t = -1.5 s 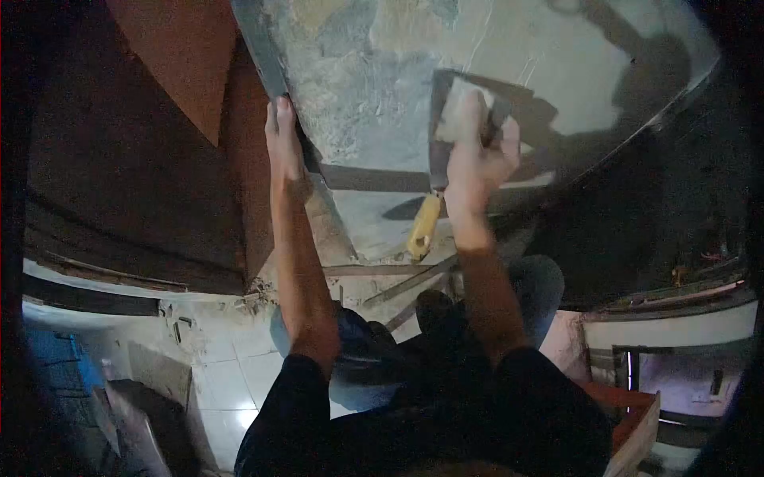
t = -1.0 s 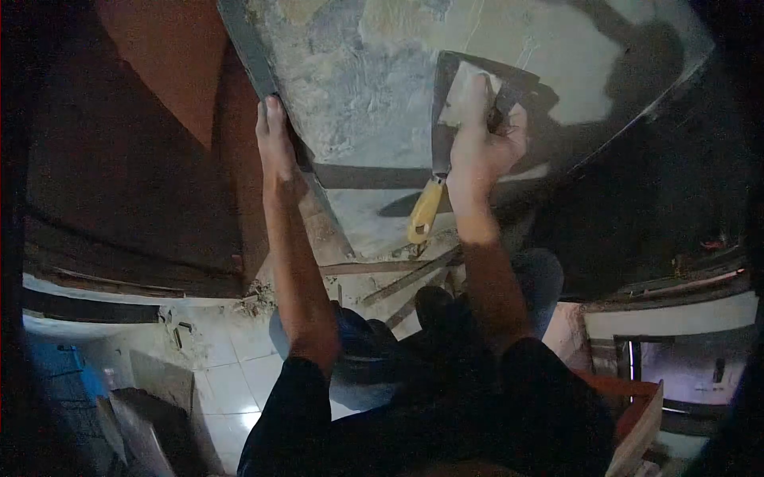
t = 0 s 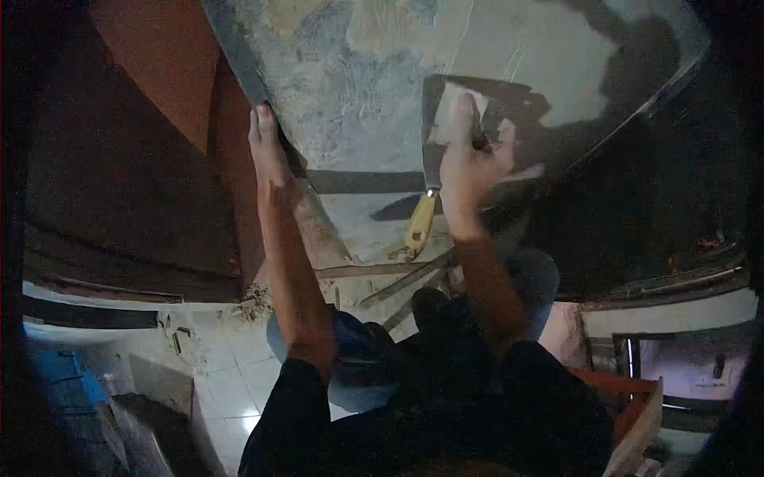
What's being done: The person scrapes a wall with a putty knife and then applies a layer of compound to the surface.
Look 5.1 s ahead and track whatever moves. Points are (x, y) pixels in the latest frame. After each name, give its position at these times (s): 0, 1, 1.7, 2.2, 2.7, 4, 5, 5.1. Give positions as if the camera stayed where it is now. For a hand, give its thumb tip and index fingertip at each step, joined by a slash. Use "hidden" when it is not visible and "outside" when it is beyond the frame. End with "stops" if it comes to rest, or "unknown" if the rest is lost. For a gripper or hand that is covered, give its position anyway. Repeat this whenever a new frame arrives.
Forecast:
putty knife with yellow handle: (437, 150) (445, 131) (445, 138) (441, 141) (445, 144) (456, 137) (461, 139) (462, 130)
left hand: (255, 104)/(271, 95) (263, 102)/(275, 92) (260, 110)/(277, 100) (265, 110)/(275, 98) (260, 107)/(281, 103) (458, 183)/(447, 195) (454, 187)/(447, 193) (457, 182)/(450, 191)
right hand: (466, 105)/(481, 107) (481, 81)/(489, 85) (477, 92)/(484, 92) (473, 97)/(479, 99) (465, 99)/(471, 106) (464, 96)/(483, 95) (484, 99)/(492, 98) (487, 92)/(496, 91)

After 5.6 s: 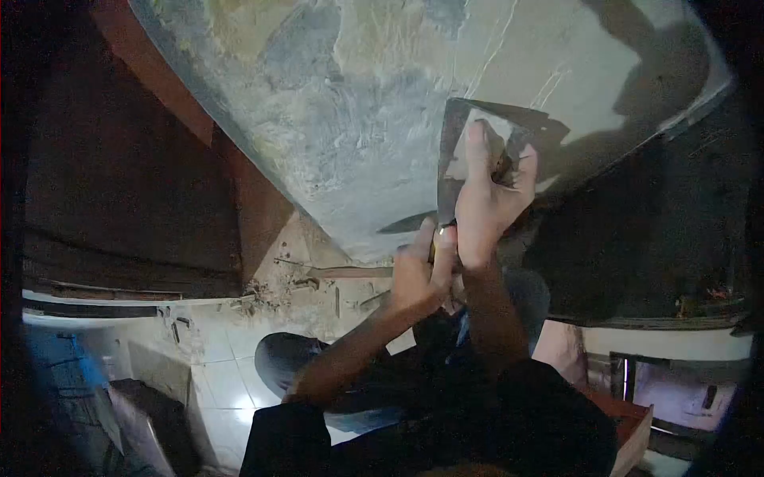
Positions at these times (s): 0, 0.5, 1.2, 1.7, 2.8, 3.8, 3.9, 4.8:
putty knife with yellow handle: (452, 179) (450, 174) (451, 166) (452, 171) (447, 175) (438, 172) (437, 163) (443, 175)
left hand: (443, 232)/(440, 235) (443, 233)/(438, 233) (441, 227)/(441, 231) (444, 224)/(445, 230) (443, 234)/(438, 241) (433, 230)/(431, 239) (432, 228)/(430, 228) (429, 239)/(442, 269)
right hand: (480, 132)/(503, 129) (478, 133)/(493, 130) (483, 125)/(500, 121) (486, 127)/(498, 125) (476, 130)/(495, 129) (462, 124)/(489, 124) (473, 124)/(489, 119) (449, 118)/(469, 115)

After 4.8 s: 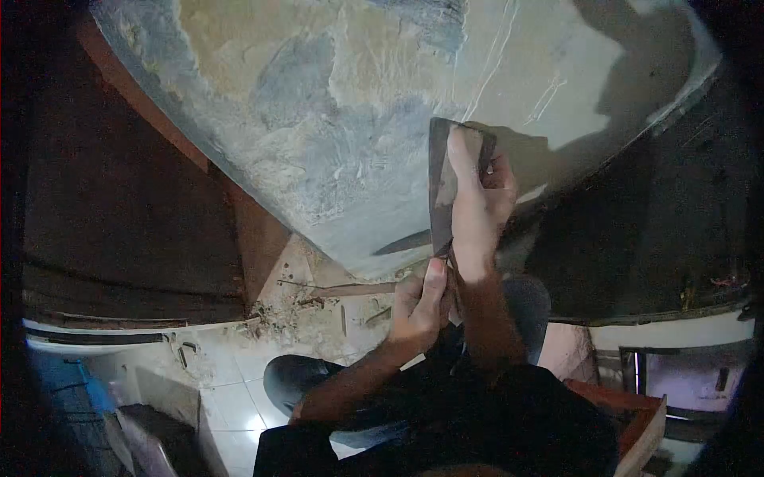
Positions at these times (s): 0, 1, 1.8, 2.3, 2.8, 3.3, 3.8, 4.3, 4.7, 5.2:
left hand: (436, 261)/(450, 289) (431, 255)/(447, 293) (438, 251)/(447, 291) (433, 255)/(444, 290) (426, 254)/(440, 295) (435, 254)/(442, 294) (427, 247)/(439, 293) (434, 243)/(445, 290) (436, 256)/(445, 299) (431, 254)/(445, 283)
right hand: (449, 141)/(467, 135) (447, 151)/(467, 141) (466, 145)/(479, 141) (467, 149)/(475, 142) (461, 148)/(481, 141) (466, 147)/(487, 139) (468, 150)/(492, 141) (478, 143)/(507, 138) (476, 153)/(496, 145) (466, 150)/(491, 137)

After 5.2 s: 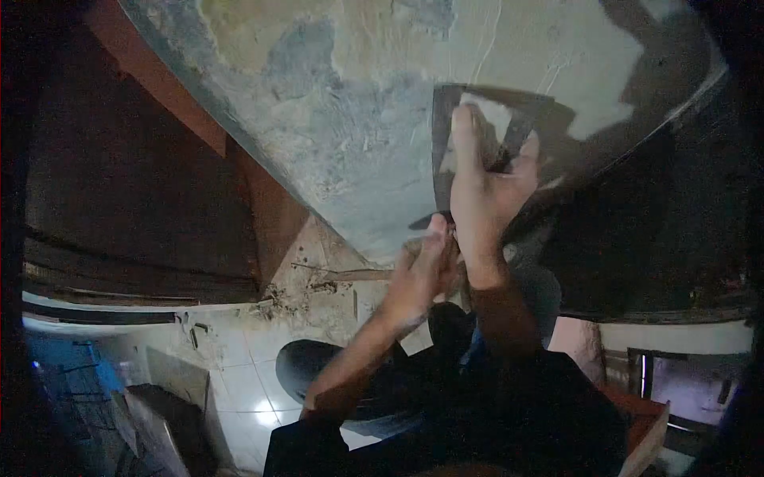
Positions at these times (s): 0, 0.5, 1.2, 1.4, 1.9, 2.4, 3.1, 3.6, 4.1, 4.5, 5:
putty knife with yellow handle: (448, 167) (454, 162) (455, 148) (458, 152) (459, 161) (460, 151) (452, 162) (446, 158) (448, 156) (449, 157) (470, 152)
left hand: (435, 220)/(450, 252) (434, 214)/(446, 262) (436, 207)/(443, 255) (437, 211)/(448, 262) (447, 216)/(457, 266) (445, 204)/(462, 253) (437, 212)/(449, 261) (438, 213)/(444, 263) (431, 220)/(448, 255) (437, 212)/(438, 260) (472, 204)/(484, 238)
right hand: (466, 118)/(491, 108) (476, 117)/(500, 114) (478, 101)/(502, 91) (480, 105)/(503, 99) (480, 105)/(507, 99) (482, 95)/(512, 88) (475, 109)/(499, 103) (466, 103)/(490, 96) (463, 110)/(496, 107) (472, 107)/(494, 104) (468, 95)/(498, 82)

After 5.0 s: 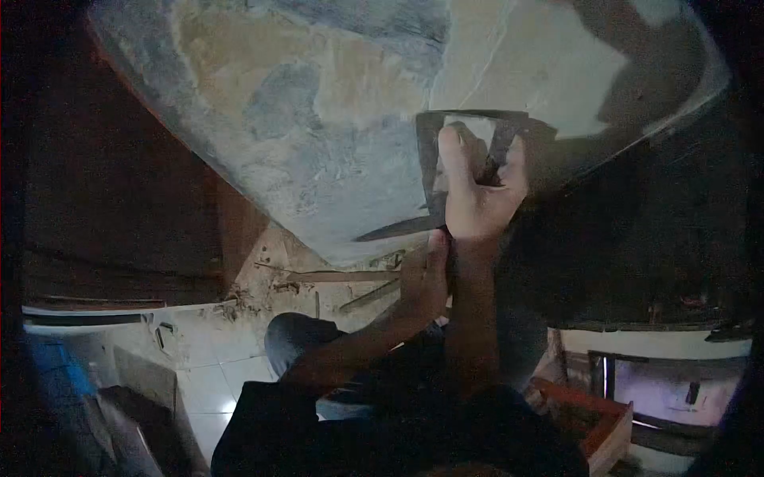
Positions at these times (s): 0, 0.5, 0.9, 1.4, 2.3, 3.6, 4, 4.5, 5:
putty knife with yellow handle: (441, 186) (437, 194) (429, 190) (431, 196) (431, 194) (433, 188) (431, 190) (422, 207) (423, 198)
left hand: (439, 232)/(448, 262) (435, 238)/(452, 276) (423, 242)/(439, 274) (425, 247)/(437, 276) (421, 244)/(429, 280) (416, 242)/(427, 284) (412, 236)/(419, 285) (411, 252)/(425, 288) (400, 249)/(419, 287)
right hand: (446, 137)/(477, 123) (444, 146)/(474, 136) (445, 143)/(474, 128) (453, 153)/(482, 142) (459, 151)/(491, 140) (462, 150)/(491, 136) (465, 142)/(487, 131) (451, 163)/(481, 148) (449, 162)/(476, 153)

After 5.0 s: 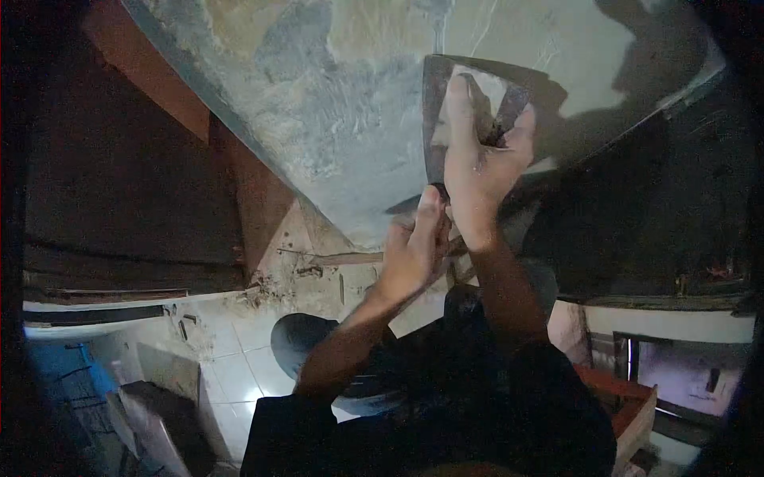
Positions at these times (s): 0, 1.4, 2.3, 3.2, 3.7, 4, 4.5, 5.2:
left hand: (421, 195)/(442, 237) (438, 190)/(448, 237) (430, 185)/(442, 231) (431, 194)/(448, 235) (426, 194)/(437, 237) (428, 188)/(443, 229) (434, 200)/(448, 238) (424, 191)/(437, 237)
right hand: (461, 96)/(487, 93) (468, 88)/(490, 80) (467, 78)/(493, 75) (448, 99)/(480, 97) (457, 92)/(485, 87) (461, 90)/(490, 81) (457, 105)/(478, 102) (454, 89)/(483, 87)

